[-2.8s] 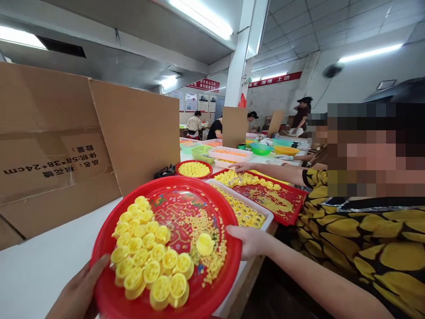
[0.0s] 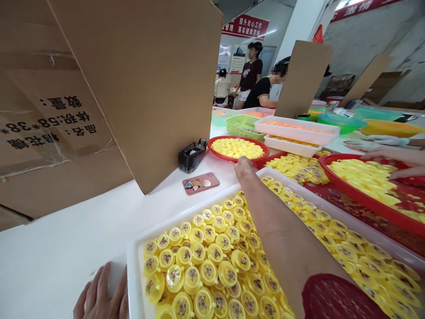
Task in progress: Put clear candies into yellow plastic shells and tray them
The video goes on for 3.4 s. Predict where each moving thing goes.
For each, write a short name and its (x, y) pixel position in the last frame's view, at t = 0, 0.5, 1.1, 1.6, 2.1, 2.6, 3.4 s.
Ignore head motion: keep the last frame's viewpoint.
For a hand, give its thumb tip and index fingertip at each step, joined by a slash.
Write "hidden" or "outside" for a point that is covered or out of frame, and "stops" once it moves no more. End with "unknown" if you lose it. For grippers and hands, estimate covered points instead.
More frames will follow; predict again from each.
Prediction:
red round tray full of yellow shells: (238, 149) (242, 142) (190, 208) hidden hidden hidden hidden
right hand: (233, 150)/(233, 149) (257, 145)/(255, 146) (286, 287)/(281, 236) unknown

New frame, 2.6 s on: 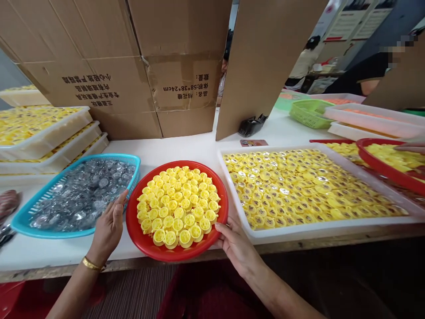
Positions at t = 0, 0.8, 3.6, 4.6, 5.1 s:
left hand: (121, 205)/(126, 191) (142, 209)/(143, 196) (195, 196)/(193, 196) (202, 202)/(200, 200) (199, 200)/(198, 194)
right hand: (215, 221)/(214, 215) (210, 229)/(210, 230) (211, 210)/(211, 210) (210, 202)/(213, 204) (205, 199)/(207, 200)

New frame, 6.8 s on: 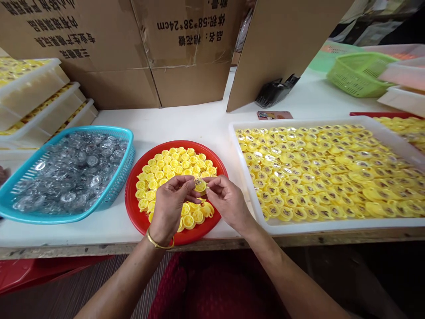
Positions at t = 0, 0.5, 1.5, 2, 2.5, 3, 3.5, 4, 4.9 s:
yellow plastic shell: (200, 185) (202, 187) (212, 195) (205, 182) (201, 189) (256, 164) (251, 161) (252, 162) hidden
clear round candy piece: (200, 184) (202, 186) (213, 194) (205, 180) (201, 188) hidden hidden hidden hidden
left hand: (197, 180)/(194, 179) (203, 183)/(198, 183) (216, 197)/(209, 192) (199, 179)/(201, 178) (203, 186)/(198, 184) (196, 189)/(195, 188) (198, 194)/(197, 193) (196, 195)/(194, 194) (110, 178)/(108, 180)
right hand: (206, 189)/(208, 190) (206, 189)/(209, 189) (213, 198)/(216, 187) (205, 178)/(209, 173) (197, 190)/(197, 183) (255, 161)/(259, 159) (251, 159)/(248, 161) (254, 161)/(253, 157) (222, 187)/(219, 189)

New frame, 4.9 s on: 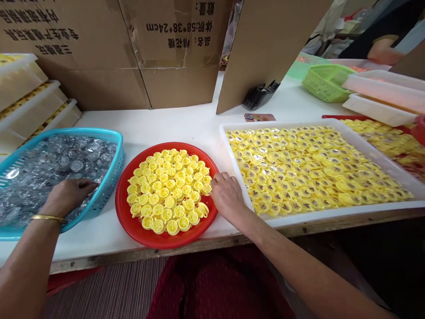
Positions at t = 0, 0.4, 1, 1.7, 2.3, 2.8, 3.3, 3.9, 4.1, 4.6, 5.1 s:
yellow plastic shell: (207, 189) (212, 192) (211, 195) (214, 187) (221, 180) (218, 183) (209, 187) (208, 189) (208, 189) (207, 190) (208, 194)
left hand: (98, 184)/(96, 186) (91, 182)/(88, 181) (79, 179)/(82, 177) (197, 196)/(208, 185) (206, 196)/(213, 188) (204, 197)/(213, 189) (204, 188)/(206, 183) (206, 189)/(207, 189) (208, 188)/(208, 189) (208, 188)/(207, 189) (210, 192)/(207, 192)
right hand: (215, 187)/(213, 189) (219, 193)/(219, 195) (219, 193)/(219, 198) (221, 191)/(222, 196) (229, 184)/(229, 189) (228, 186)/(227, 189) (215, 193)/(219, 189) (214, 192)/(216, 189) (213, 193)/(216, 192) (214, 195)/(214, 196) (215, 196)/(218, 200)

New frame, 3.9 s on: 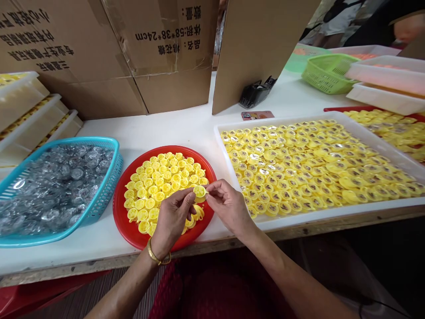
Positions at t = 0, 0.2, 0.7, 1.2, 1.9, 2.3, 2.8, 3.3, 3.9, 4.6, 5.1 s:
yellow plastic shell: (199, 191) (199, 192) (199, 193) (200, 196) (196, 194) (193, 195) (185, 203) (171, 205) (182, 207) (196, 197) (191, 197)
left hand: (196, 192)/(200, 191) (198, 191)/(200, 191) (198, 191)/(200, 192) (201, 195)/(200, 194) (196, 191)/(197, 193) (196, 193)/(193, 196) (186, 201)/(184, 203) (171, 206)/(169, 207) (181, 206)/(181, 206) (177, 202)/(171, 190) (178, 194)/(173, 192)
right hand: (205, 194)/(207, 191) (204, 196)/(207, 194) (205, 197)/(206, 199) (207, 198)/(210, 202) (204, 191)/(201, 196) (205, 196)/(205, 201) (197, 201)/(199, 206) (183, 196)/(182, 201) (194, 214)/(192, 195) (193, 202)/(194, 189) (189, 203)/(189, 190)

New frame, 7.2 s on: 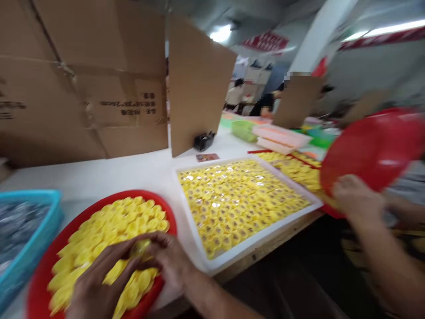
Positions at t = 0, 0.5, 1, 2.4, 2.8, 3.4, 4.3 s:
yellow plastic shell: (142, 250) (146, 247) (146, 245) (143, 249) (148, 246) (155, 241) (149, 250)
left hand: (139, 257)/(137, 242) (143, 253)/(145, 236) (142, 255)/(144, 240) unknown
right hand: (143, 249)/(141, 240) (153, 239)/(146, 234) (150, 238)/(144, 232) (136, 255)/(139, 240) unknown

